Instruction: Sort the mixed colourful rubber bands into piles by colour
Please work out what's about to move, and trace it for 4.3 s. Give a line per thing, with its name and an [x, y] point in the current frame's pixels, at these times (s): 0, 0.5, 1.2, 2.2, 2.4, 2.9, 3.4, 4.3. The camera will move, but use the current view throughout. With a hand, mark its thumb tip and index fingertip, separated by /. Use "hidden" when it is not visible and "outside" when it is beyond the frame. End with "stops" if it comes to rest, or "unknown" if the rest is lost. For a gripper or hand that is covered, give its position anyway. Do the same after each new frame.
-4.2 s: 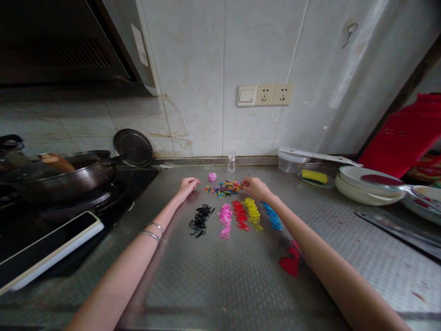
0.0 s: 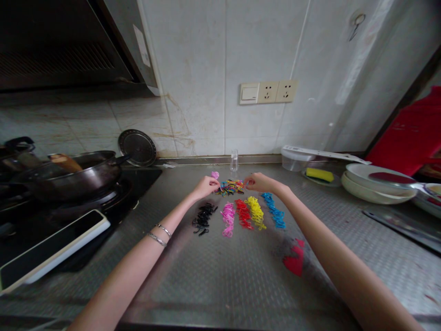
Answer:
blue rubber band: hidden [233, 185] [267, 189] hidden hidden hidden hidden hidden
yellow rubber band: hidden hidden hidden hidden [228, 185] [237, 186] [254, 196] hidden
left hand: [219, 187]/[221, 188] [228, 187]/[230, 187] [222, 195]/[222, 195] [226, 185]/[226, 185] [228, 183]/[228, 183] [223, 184]/[223, 184] [217, 196]/[216, 196] [217, 197]/[217, 197]
right hand: [248, 187]/[244, 186] [236, 188]/[232, 189] [272, 188]/[267, 188] [237, 187]/[233, 187] [229, 191]/[226, 192] [237, 189]/[241, 193] [257, 198]/[256, 199] [246, 193]/[244, 194]

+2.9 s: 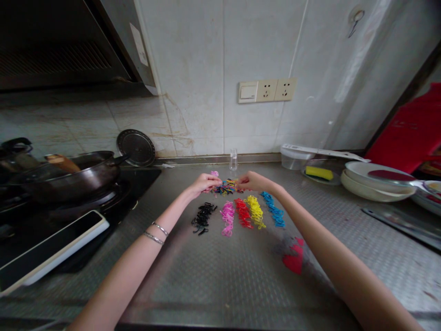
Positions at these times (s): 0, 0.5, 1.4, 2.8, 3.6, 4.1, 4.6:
yellow rubber band: [236, 185] [253, 195] hidden hidden hidden hidden hidden
black rubber band: hidden hidden [243, 192] [210, 208] hidden hidden hidden
yellow rubber band: hidden hidden hidden hidden [209, 189] [225, 189] [251, 200]
left hand: [222, 184]/[222, 184] [216, 196]/[215, 196] [216, 197]/[216, 197] [209, 188]/[209, 188] [210, 191]/[210, 192] [225, 191]/[226, 192] [250, 204]/[251, 203]
right hand: [237, 188]/[240, 192] [257, 197]/[255, 198] [245, 192]/[243, 193] [215, 207]/[212, 209] [243, 185]/[241, 185] [250, 183]/[247, 183] [252, 185]/[249, 186]

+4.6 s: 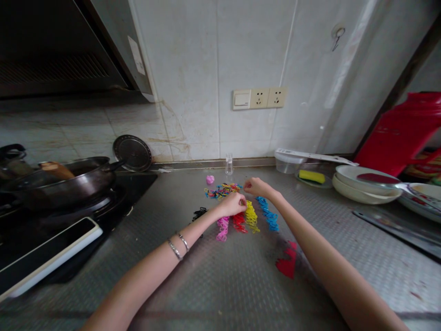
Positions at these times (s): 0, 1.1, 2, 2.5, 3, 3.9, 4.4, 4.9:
yellow rubber band: hidden [207, 192] [204, 192] [229, 191] [249, 203] hidden hidden hidden
red rubber band: hidden hidden hidden hidden hidden [240, 187] [240, 189] [233, 198]
left hand: [245, 208]/[246, 207] [207, 192]/[206, 188] [204, 191]/[204, 192] [228, 191]/[229, 192] [247, 204]/[250, 205] [215, 184]/[213, 189] [215, 187]/[216, 189] unknown
right hand: [247, 190]/[244, 190] [236, 195]/[237, 196] [240, 196]/[237, 198] [249, 187]/[248, 188] [241, 192]/[240, 190] [243, 188]/[241, 189] [241, 188]/[242, 190] [237, 200]/[232, 200]

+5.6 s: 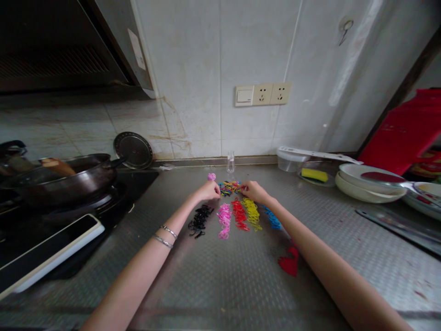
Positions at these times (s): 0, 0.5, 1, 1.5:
yellow rubber band: [240, 190] [242, 185] [248, 196] hidden
right hand: [243, 191]/[238, 189] [247, 189]/[242, 187] [253, 197]/[247, 196] [254, 193]/[248, 193]

